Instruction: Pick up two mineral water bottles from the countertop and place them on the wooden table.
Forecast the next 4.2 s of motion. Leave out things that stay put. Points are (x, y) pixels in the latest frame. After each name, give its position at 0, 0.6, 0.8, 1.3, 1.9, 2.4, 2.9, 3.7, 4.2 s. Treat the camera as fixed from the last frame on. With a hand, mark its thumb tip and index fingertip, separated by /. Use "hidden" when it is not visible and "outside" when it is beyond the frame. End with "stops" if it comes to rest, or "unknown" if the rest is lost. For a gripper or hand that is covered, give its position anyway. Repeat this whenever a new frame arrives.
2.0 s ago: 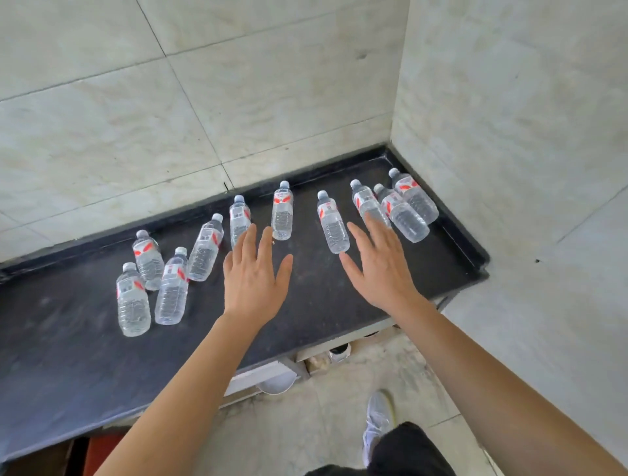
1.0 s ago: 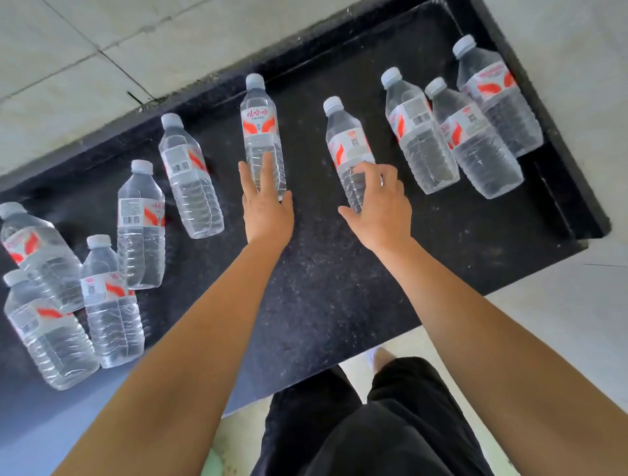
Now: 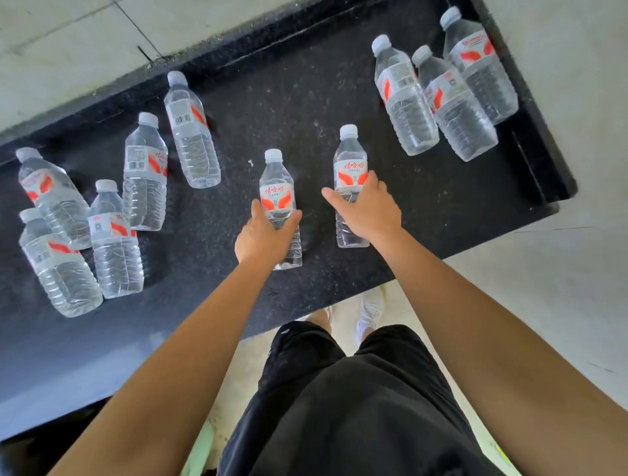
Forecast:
clear water bottle with red and white label: (280, 209) (199, 159) (98, 154) outside outside outside outside outside outside
clear water bottle with red and white label: (351, 186) (339, 124) (273, 70) (60, 404) outside outside outside outside outside
left hand: (295, 211)/(257, 204) (210, 162)/(182, 171) (87, 176)/(36, 171) outside unknown
right hand: (327, 186)/(370, 171) (312, 143)/(341, 109) (248, 124)/(274, 42) outside unknown

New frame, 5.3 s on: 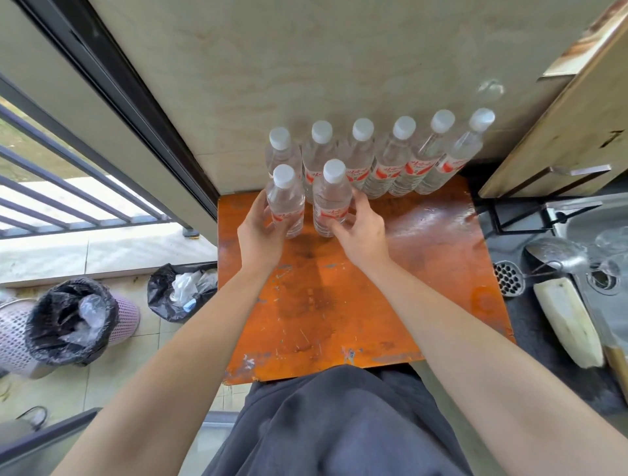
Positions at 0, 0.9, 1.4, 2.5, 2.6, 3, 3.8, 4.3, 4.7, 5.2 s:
clear water bottle with red and white label: (286, 202) (306, 212) stops
left hand: (294, 215)/(272, 187) (415, 248)/(404, 206) outside unknown
right hand: (321, 217)/(345, 187) (482, 260)/(523, 232) outside unknown

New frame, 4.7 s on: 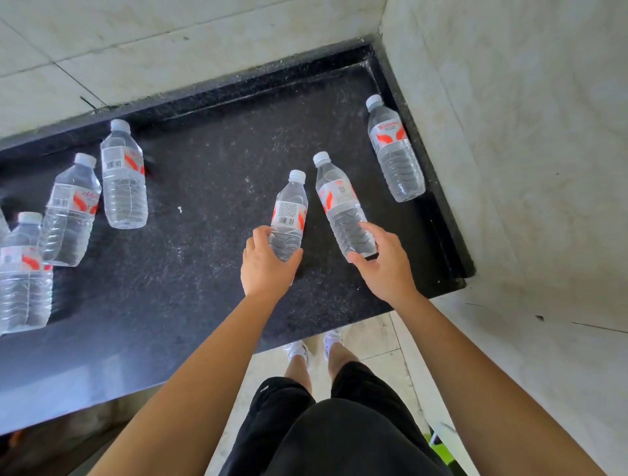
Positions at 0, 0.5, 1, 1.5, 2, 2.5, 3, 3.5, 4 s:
clear water bottle with red and white label: (289, 218) (260, 212) (261, 227) (43, 180) hidden hidden hidden hidden hidden
clear water bottle with red and white label: (343, 206) (358, 198) (354, 215) (218, 144) hidden hidden hidden hidden hidden
left hand: (299, 249)/(270, 232) (259, 231)/(242, 225) (269, 216)/(246, 219) (55, 166)/(8, 171) unknown
right hand: (348, 252)/(361, 224) (349, 210)/(377, 194) (336, 212)/(364, 198) (188, 168)/(225, 104) unknown

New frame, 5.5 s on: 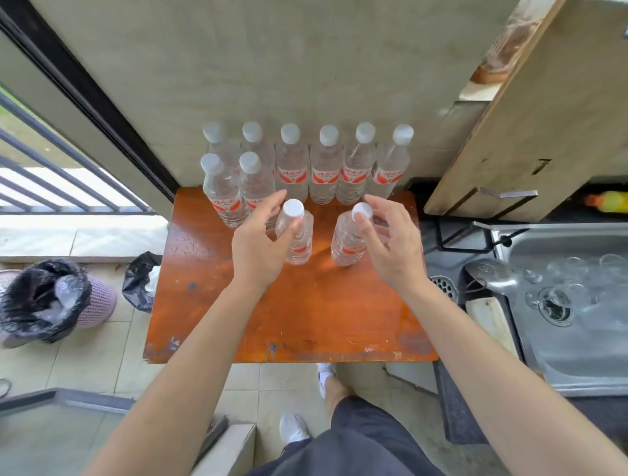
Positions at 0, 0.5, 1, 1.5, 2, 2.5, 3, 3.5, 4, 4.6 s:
clear water bottle with red and white label: (295, 233) (296, 212) (293, 190) (291, 199) (291, 199) hidden hidden hidden hidden hidden
clear water bottle with red and white label: (350, 235) (347, 212) (324, 189) (325, 199) (325, 199) hidden hidden hidden hidden hidden
left hand: (297, 219)/(281, 191) (297, 188)/(289, 166) (294, 164)/(288, 150) (250, 88)/(223, 51) outside unknown
right hand: (360, 216)/(367, 197) (353, 187)/(358, 175) (323, 169)/(332, 160) (360, 67)/(376, 41) outside unknown

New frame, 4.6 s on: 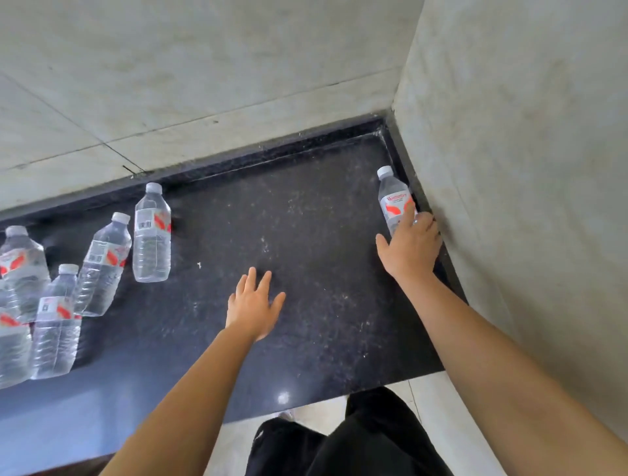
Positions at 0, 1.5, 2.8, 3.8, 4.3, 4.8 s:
clear water bottle with red and white label: (152, 234) (154, 281) (168, 333) outside hidden hidden
clear water bottle with red and white label: (399, 209) (242, 261) (266, 320) (30, 474) hidden hidden
left hand: (280, 291)/(264, 270) (155, 307)/(137, 287) (175, 332)/(150, 330) outside unknown
right hand: (377, 236)/(414, 204) (213, 268)/(234, 244) (245, 310)/(262, 289) outside unknown

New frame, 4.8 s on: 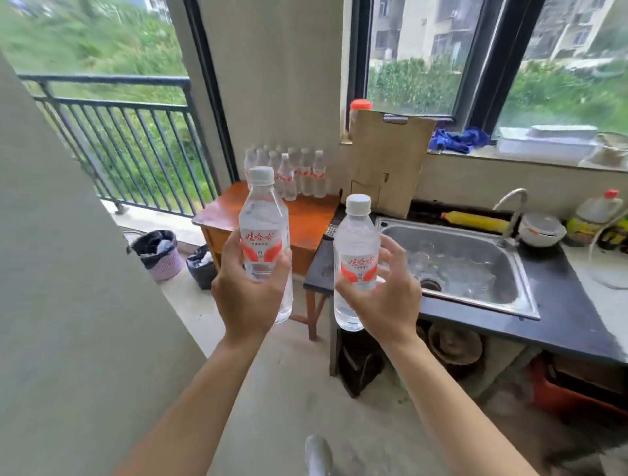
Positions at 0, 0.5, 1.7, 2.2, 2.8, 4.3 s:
clear water bottle with red and white label: (266, 245) (239, 155) (291, 173) (288, 175) (294, 160) (277, 136)
clear water bottle with red and white label: (355, 262) (290, 151) (312, 170) (302, 164) (306, 157) (286, 137)
left hand: (288, 250)/(255, 230) (251, 155)/(230, 140) (296, 176)/(288, 169) (290, 173)/(289, 166) (298, 157)/(300, 153) (332, 142)/(341, 129)
right hand: (335, 275)/(374, 235) (282, 164)/(307, 140) (308, 183)/(325, 177) (307, 169)/(322, 169) (313, 159)/(319, 161) (356, 157)/(384, 145)

